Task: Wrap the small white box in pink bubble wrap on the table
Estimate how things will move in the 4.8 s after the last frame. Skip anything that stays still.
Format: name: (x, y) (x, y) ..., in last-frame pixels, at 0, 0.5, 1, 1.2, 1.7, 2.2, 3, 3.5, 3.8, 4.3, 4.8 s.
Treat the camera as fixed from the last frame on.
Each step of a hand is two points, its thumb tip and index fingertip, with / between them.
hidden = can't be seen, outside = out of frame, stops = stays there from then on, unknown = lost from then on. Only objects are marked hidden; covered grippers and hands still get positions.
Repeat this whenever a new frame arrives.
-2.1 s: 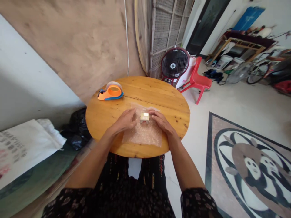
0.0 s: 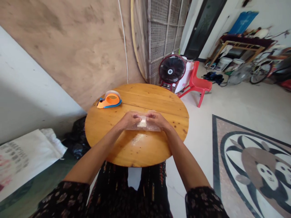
pink bubble wrap sheet: (143, 123) (141, 123) (138, 122) (137, 122) (138, 121) (139, 121) (144, 120) (146, 120) (149, 120) stops
left hand: (141, 120)/(139, 121) (142, 120)/(139, 122) (131, 122)/(128, 123) (128, 126)/(124, 128) (133, 124)/(132, 125) unknown
right hand: (147, 120)/(146, 118) (144, 123)/(142, 121) (142, 125)/(141, 121) (142, 125)/(141, 122) (143, 125)/(142, 122) (142, 126)/(142, 122) (143, 125)/(142, 121) (145, 127)/(144, 120) (152, 122)/(150, 119) (151, 124)/(150, 119) (156, 125)/(163, 118)

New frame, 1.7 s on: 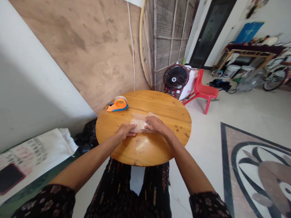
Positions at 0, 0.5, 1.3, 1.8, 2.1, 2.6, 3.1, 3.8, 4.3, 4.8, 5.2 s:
small white box: (145, 125) (143, 126) (145, 126) (147, 126) (148, 127) (149, 126) (150, 128) hidden hidden hidden hidden
pink bubble wrap sheet: (142, 124) (143, 123) (147, 122) (149, 123) (152, 123) (152, 123) (153, 124) (152, 125) (149, 122) (148, 121) (147, 120)
right hand: (146, 127)/(145, 124) (145, 127)/(145, 124) (146, 127)/(146, 123) (148, 128)/(147, 123) (154, 125)/(153, 122) (153, 126)/(153, 122) (158, 128)/(165, 121) (160, 126)/(161, 131) (153, 122)/(154, 127) (149, 124)/(149, 126) (149, 128)/(145, 130)

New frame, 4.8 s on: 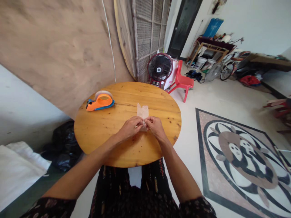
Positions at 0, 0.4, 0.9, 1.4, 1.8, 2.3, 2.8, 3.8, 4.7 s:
right hand: (145, 120)/(145, 123) (146, 125)/(142, 127) (147, 125)/(143, 128) (145, 111)/(144, 111) (145, 108)/(143, 107) (145, 107)/(145, 108) (145, 106)/(146, 108) (146, 100)/(147, 104) (148, 105)/(148, 108)

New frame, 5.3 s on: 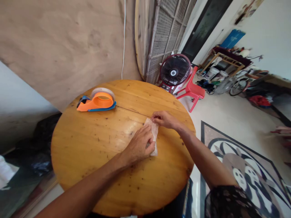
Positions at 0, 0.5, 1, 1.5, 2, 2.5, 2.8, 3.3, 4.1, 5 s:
pink bubble wrap sheet: (152, 134) (151, 134) (151, 134) (151, 133) (150, 134) (150, 140) (151, 145) (148, 152) (150, 150) (150, 153)
left hand: (152, 143)/(151, 144) (153, 143)/(152, 145) (153, 143)/(152, 145) (152, 142)/(150, 145) (150, 143)/(150, 145) (148, 146)/(151, 145) (148, 147)/(151, 145) (145, 158)/(148, 149) (149, 152)/(148, 158) (144, 159)/(152, 155)
right hand: (155, 120)/(152, 122) (156, 120)/(156, 117) (151, 123)/(155, 125) (152, 121)/(156, 121) (150, 123)/(154, 123) (154, 134)/(157, 135) (155, 143)/(158, 142) (154, 148)/(154, 148) (153, 147)/(154, 146) (155, 160)/(149, 154)

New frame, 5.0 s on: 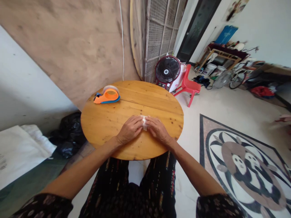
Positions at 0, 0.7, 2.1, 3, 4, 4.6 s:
pink bubble wrap sheet: (145, 123) (144, 120) (145, 119) stops
left hand: (141, 126)/(146, 123) (141, 125)/(145, 119) (145, 117)/(145, 112) stops
right hand: (149, 128)/(144, 124) (149, 126)/(144, 121) (145, 120)/(145, 116) (148, 112)/(147, 111) (147, 109)/(147, 113) (147, 116)/(145, 113)

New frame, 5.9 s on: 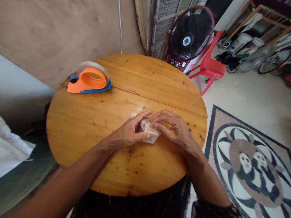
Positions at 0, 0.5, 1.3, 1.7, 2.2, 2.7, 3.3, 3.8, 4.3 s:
small white box: (150, 131) (149, 131) (149, 128) (150, 127) (148, 125) (148, 125) (145, 128) stops
pink bubble wrap sheet: (150, 131) (149, 131) (149, 128) (150, 127) (147, 126) (147, 125) (144, 128) stops
left hand: (152, 135)/(152, 112) (152, 135)/(152, 112) (151, 130)/(149, 109) (150, 125)/(145, 108) (141, 121)/(142, 110) (141, 134)/(145, 110) (139, 139)/(143, 109) (140, 140)/(143, 110) (136, 140)/(139, 110)
right hand: (155, 124)/(153, 127) (153, 130)/(150, 133) (153, 137)/(153, 116) (151, 134)/(152, 116) (158, 137)/(157, 113) (156, 132)/(152, 121) (151, 136)/(148, 123) (151, 140)/(149, 121) (150, 142)/(150, 121)

